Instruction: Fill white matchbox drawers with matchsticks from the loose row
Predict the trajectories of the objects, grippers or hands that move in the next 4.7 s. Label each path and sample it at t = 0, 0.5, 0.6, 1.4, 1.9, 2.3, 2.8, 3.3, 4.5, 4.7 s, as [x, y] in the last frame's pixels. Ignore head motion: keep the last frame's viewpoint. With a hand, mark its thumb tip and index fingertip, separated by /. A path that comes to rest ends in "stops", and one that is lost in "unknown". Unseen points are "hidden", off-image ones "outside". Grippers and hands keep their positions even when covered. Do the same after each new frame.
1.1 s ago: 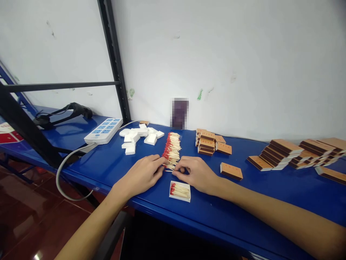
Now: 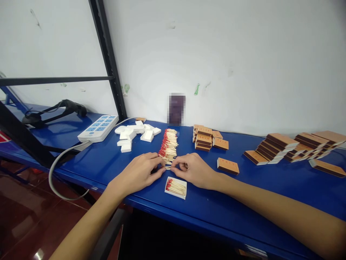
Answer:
left hand: [164, 167]/[163, 170] [164, 169]/[164, 172] [164, 169]/[164, 173] [160, 168]/[161, 173] [161, 169]/[167, 166] [162, 169]/[166, 167] [162, 169]/[164, 171] [164, 168]/[165, 165] [167, 173]/[172, 164] [167, 174]/[171, 165]
right hand: [173, 169]/[173, 173] [173, 170]/[174, 173] [174, 169]/[173, 172] [175, 166]/[174, 169] [175, 167]/[173, 169] [175, 168]/[173, 170] [175, 163]/[174, 166] [175, 165]/[174, 167] [176, 167]/[169, 168] [176, 167]/[171, 169]

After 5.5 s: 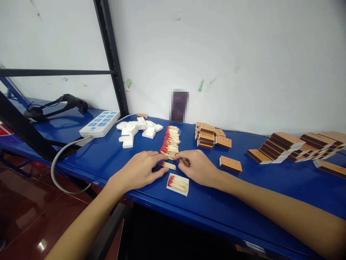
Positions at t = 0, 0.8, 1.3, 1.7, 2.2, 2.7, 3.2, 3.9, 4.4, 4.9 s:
left hand: [169, 168]/[171, 159] [168, 167]/[171, 157] [169, 167]/[171, 157] [168, 168]/[169, 159] [168, 167]/[167, 160] [166, 164]/[164, 155] [166, 165]/[164, 157] [166, 166]/[166, 157] [165, 166]/[166, 157] [166, 167]/[170, 160]

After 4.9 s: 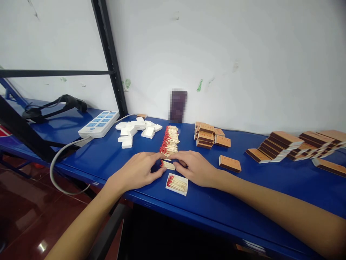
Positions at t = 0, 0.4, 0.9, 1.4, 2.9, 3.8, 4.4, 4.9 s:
left hand: [165, 167]/[169, 160] [165, 166]/[168, 159] [165, 167]/[169, 162] [165, 166]/[169, 159] [169, 164]/[166, 166] [169, 165]/[165, 167] [165, 164]/[168, 167] [162, 165]/[172, 165]
right hand: [175, 162]/[167, 160] [175, 163]/[168, 162] [176, 163]/[169, 165] [175, 163]/[171, 162] [174, 166]/[177, 169] [176, 167]/[180, 169] stops

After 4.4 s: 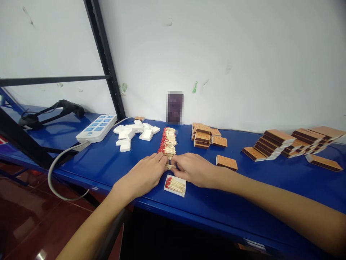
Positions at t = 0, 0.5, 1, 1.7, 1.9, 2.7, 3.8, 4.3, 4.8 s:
bunch of red-tipped matchsticks: [169, 167] [170, 165] [177, 180] [176, 184] [177, 184] [177, 183] [178, 182] [177, 182] hidden
left hand: [163, 167]/[166, 169] [160, 167]/[170, 167] [175, 182]/[173, 189] [175, 200]/[173, 183] [175, 196]/[172, 184] [175, 193]/[174, 182] [175, 193]/[177, 182] [175, 194]/[175, 181] [161, 162]/[160, 164]
right hand: [173, 169]/[180, 170] [175, 169]/[180, 169] [179, 185]/[193, 191] [187, 185]/[190, 190] [187, 185]/[190, 190] [182, 184]/[185, 184] [184, 184]/[184, 186] [184, 181]/[186, 185] [178, 161]/[177, 161]

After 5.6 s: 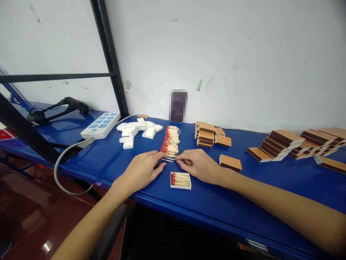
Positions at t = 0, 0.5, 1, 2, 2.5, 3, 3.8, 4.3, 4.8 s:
left hand: [165, 163]/[168, 158] [166, 162]/[167, 157] [168, 164]/[169, 161] [166, 164]/[167, 166] [166, 163]/[168, 157] [167, 163]/[168, 158] [167, 163]/[172, 156] [167, 163]/[171, 157] [167, 163]/[169, 158]

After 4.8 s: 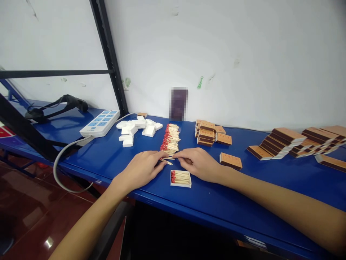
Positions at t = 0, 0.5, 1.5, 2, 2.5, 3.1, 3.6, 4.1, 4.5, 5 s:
small bunch of red-tipped matchsticks: [169, 160] [169, 160] [170, 161] [170, 161] [172, 162] [171, 162] [171, 163] [172, 162] [173, 160] [180, 177]
left hand: [167, 161]/[169, 156] [166, 161]/[169, 156] [166, 160]/[168, 162] [168, 159]/[167, 163] [169, 161]/[167, 163] [170, 161]/[167, 164] [170, 161]/[165, 163] [171, 162]/[166, 163] [171, 160]/[167, 162] [177, 177]/[173, 181]
right hand: [181, 159]/[172, 159] [185, 159]/[183, 164] [178, 160]/[172, 160] [173, 163]/[172, 166] [178, 163]/[177, 168] [177, 163]/[179, 167] [177, 163]/[179, 167] [178, 164]/[181, 167] [181, 163]/[183, 166] [191, 180]/[193, 185]

